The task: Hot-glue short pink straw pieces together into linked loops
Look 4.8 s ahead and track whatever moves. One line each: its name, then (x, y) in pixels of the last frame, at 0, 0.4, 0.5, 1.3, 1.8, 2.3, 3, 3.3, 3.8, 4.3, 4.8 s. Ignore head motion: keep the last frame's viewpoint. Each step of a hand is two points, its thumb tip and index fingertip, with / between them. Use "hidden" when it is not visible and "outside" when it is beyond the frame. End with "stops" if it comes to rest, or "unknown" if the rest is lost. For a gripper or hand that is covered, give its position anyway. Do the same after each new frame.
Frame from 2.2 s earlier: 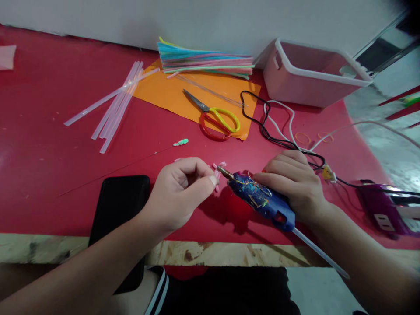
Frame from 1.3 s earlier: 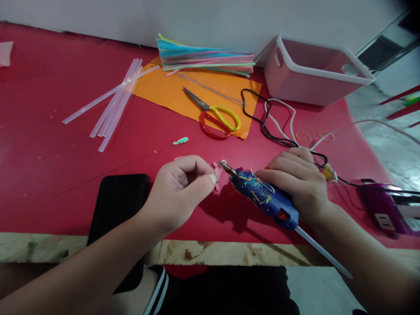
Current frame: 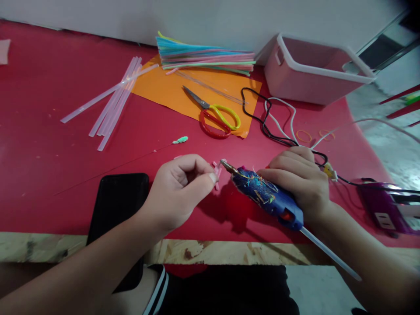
blue hot glue gun: (268, 197) (270, 195) (272, 186) (238, 163) stops
short pink straw piece: (219, 168) (219, 166) (220, 165) (236, 187) (238, 189) (238, 194) hidden hidden hidden hidden hidden
left hand: (213, 178)/(211, 183) (213, 179)/(210, 184) (213, 179)/(211, 184) (224, 195)/(224, 203) (226, 200)/(228, 206) (245, 210)/(237, 214) (172, 159)/(171, 160) (175, 158)/(177, 163) (197, 164)/(194, 171) (222, 183)/(219, 180) (224, 187)/(225, 190)
right hand: (262, 179)/(256, 179) (265, 178)/(257, 179) (266, 173)/(260, 173) (249, 194)/(254, 189) (244, 189)/(248, 191) (245, 192)/(246, 192) (251, 178)/(249, 176) (234, 182)/(231, 179) (215, 184)/(216, 185) (225, 180)/(225, 183) (236, 181)/(237, 180)

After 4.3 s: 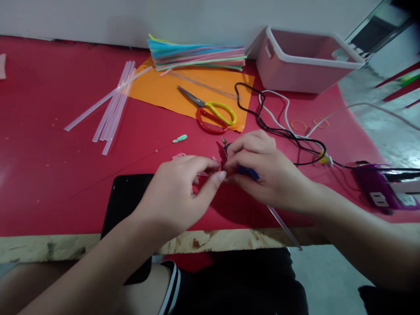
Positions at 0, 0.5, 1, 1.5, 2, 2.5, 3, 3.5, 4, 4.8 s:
short pink straw piece: (222, 172) (229, 175) (232, 177) (231, 177) (229, 176) (227, 171) (230, 172) (229, 172) (225, 175) (227, 176)
left hand: (222, 175)/(220, 173) (224, 179)/(226, 182) (224, 184)/(225, 193) (226, 181)/(226, 187) (220, 185)/(220, 193) (219, 178)/(220, 187) (224, 177)/(224, 183) (221, 178)/(224, 186) (217, 184)/(216, 193) (218, 185)/(216, 195)
right hand: (225, 172)/(226, 175) (236, 172)/(236, 171) (234, 175)/(232, 174) (236, 173)/(234, 174) (234, 180)/(234, 177) (253, 160)/(246, 152) (236, 173)/(233, 172) (235, 172)/(234, 170) (232, 174)/(232, 176) (233, 176)/(236, 181)

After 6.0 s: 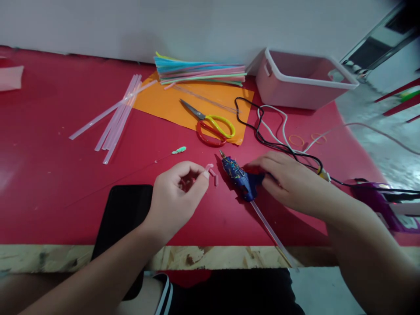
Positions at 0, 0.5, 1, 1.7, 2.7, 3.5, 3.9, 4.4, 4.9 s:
blue hot glue gun: (241, 179) (285, 184) (270, 197) (267, 196) (268, 195) (269, 195) (270, 198) (267, 200) (265, 199)
short pink straw piece: (209, 166) (208, 165) (216, 172) stops
left hand: (206, 174)/(206, 181) (208, 172)/(210, 178) (215, 178)/(216, 181) (213, 177)/(216, 180) (214, 176)/(215, 182) (213, 177)/(210, 188) (214, 177)/(214, 183) stops
right hand: (265, 177)/(247, 171) (261, 187)/(261, 181) (252, 194)/(250, 190) (250, 191)/(249, 188) (252, 191)/(250, 188) (253, 189)/(252, 188) (253, 189)/(253, 189) (251, 196)/(250, 190) (251, 195)/(250, 190)

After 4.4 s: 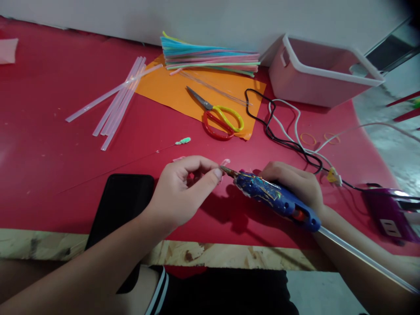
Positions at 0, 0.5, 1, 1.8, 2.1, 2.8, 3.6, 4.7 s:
blue hot glue gun: (277, 199) (274, 197) (275, 196) (286, 198) (282, 200) stops
left hand: (222, 171)/(221, 177) (223, 173)/(220, 180) (224, 173)/(221, 180) (222, 173)/(218, 181) (225, 176)/(224, 184) (220, 177)/(215, 190) (216, 176)/(213, 191) (224, 175)/(225, 180)
right hand: (258, 194)/(257, 187) (258, 193)/(257, 187) (259, 185)/(257, 184) (266, 183)/(262, 186) (263, 187)/(259, 188) stops

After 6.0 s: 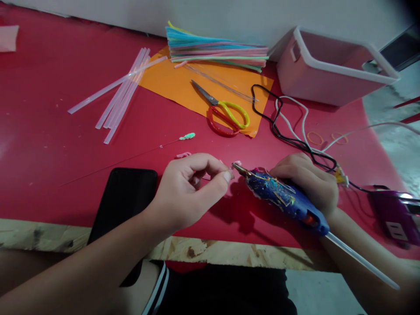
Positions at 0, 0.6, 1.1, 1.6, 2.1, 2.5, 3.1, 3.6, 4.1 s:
blue hot glue gun: (287, 199) (288, 200) (322, 171) (294, 146) (316, 176) (288, 198) stops
short pink straw piece: (234, 165) (234, 165) (232, 163) (226, 159) (224, 156) (230, 158) (234, 161) stops
left hand: (227, 176)/(228, 186) (226, 175)/(226, 185) (226, 172)/(225, 181) (222, 169)/(220, 178) (222, 164)/(222, 174) (226, 169)/(226, 173) (230, 172)/(229, 180) stops
right hand: (270, 181)/(266, 183) (273, 181)/(268, 183) (271, 172)/(277, 169) (286, 159)/(282, 173) (266, 182)/(272, 178) (263, 186)/(263, 185) (269, 189)/(265, 187) stops

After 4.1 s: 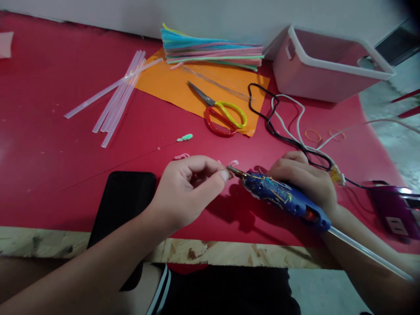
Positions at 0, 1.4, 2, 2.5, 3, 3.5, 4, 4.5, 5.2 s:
blue hot glue gun: (286, 199) (254, 180) (246, 174) (246, 174) (246, 174) (246, 174) (246, 174) (246, 174) (272, 151)
short pink straw piece: (232, 163) (236, 171) (248, 193) (253, 213) (257, 209) (261, 210) (259, 204) (252, 191) (217, 150)
left hand: (228, 173)/(227, 183) (223, 178)/(223, 186) (236, 192)/(238, 204) (243, 205)/(239, 221) (247, 206)/(253, 202) (248, 213)/(254, 213) (243, 208)/(253, 206) (241, 194)/(247, 194) (217, 157)/(216, 160)
right hand: (269, 185)/(264, 184) (280, 183)/(256, 170) (254, 197)/(255, 191) (258, 219)/(252, 213) (264, 210)/(259, 210) (263, 205)/(260, 206) (261, 198)/(256, 200) (265, 183)/(260, 177) (270, 171)/(270, 151)

